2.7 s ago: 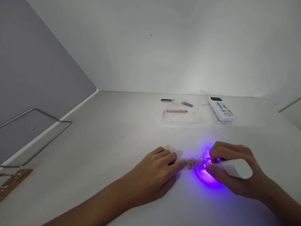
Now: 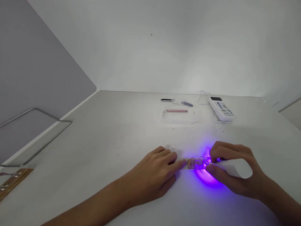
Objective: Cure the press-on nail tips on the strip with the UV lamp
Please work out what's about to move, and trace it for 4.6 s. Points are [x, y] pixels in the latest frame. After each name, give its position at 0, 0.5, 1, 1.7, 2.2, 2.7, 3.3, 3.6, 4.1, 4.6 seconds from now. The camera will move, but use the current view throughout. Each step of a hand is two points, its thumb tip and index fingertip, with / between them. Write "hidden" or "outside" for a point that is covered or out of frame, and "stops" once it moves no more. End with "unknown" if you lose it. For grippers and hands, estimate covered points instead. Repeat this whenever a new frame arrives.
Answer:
right hand: [206, 163]/[218, 172] [206, 161]/[219, 172] [207, 161]/[218, 171] [207, 160]/[217, 170] [208, 157]/[216, 168] [208, 157]/[216, 168] [208, 158]/[215, 168] [207, 158]/[215, 169] [207, 159]/[214, 168] [207, 161]/[217, 171]

